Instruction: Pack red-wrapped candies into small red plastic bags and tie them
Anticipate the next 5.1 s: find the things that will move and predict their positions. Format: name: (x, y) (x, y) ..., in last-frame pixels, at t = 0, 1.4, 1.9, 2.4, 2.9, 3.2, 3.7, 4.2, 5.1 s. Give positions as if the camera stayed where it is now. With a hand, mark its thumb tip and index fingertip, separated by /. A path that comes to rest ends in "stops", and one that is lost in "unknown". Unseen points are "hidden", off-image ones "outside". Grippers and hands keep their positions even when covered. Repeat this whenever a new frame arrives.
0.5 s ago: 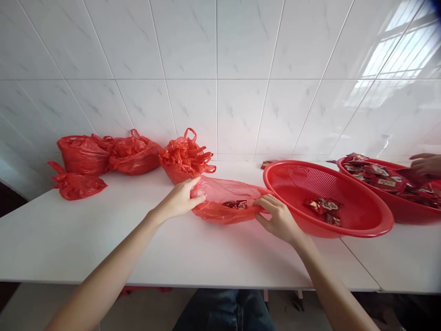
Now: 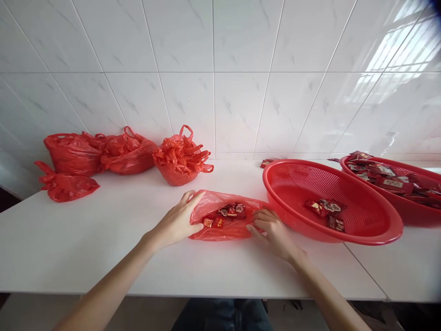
open red plastic bag with candies: (226, 216) (228, 201) stops
red-wrapped candy: hidden hidden (227, 200) (232, 195) (236, 200) (238, 204) (236, 198) (236, 200) (238, 203)
left hand: (201, 222)/(205, 191) (225, 202)/(234, 201) (222, 203)/(229, 192) (231, 203)/(234, 193) (233, 205)/(237, 199) (236, 208)/(241, 201) (231, 202)/(236, 194) (239, 211)/(238, 219) (237, 207)/(241, 218)
right hand: (249, 226)/(254, 234) (238, 218)/(230, 209) (236, 211)/(233, 208) (237, 198)/(233, 208) (240, 201)/(237, 210) (241, 201)/(242, 209) (243, 199)/(241, 203) (245, 197)/(247, 208) (244, 197)/(245, 209)

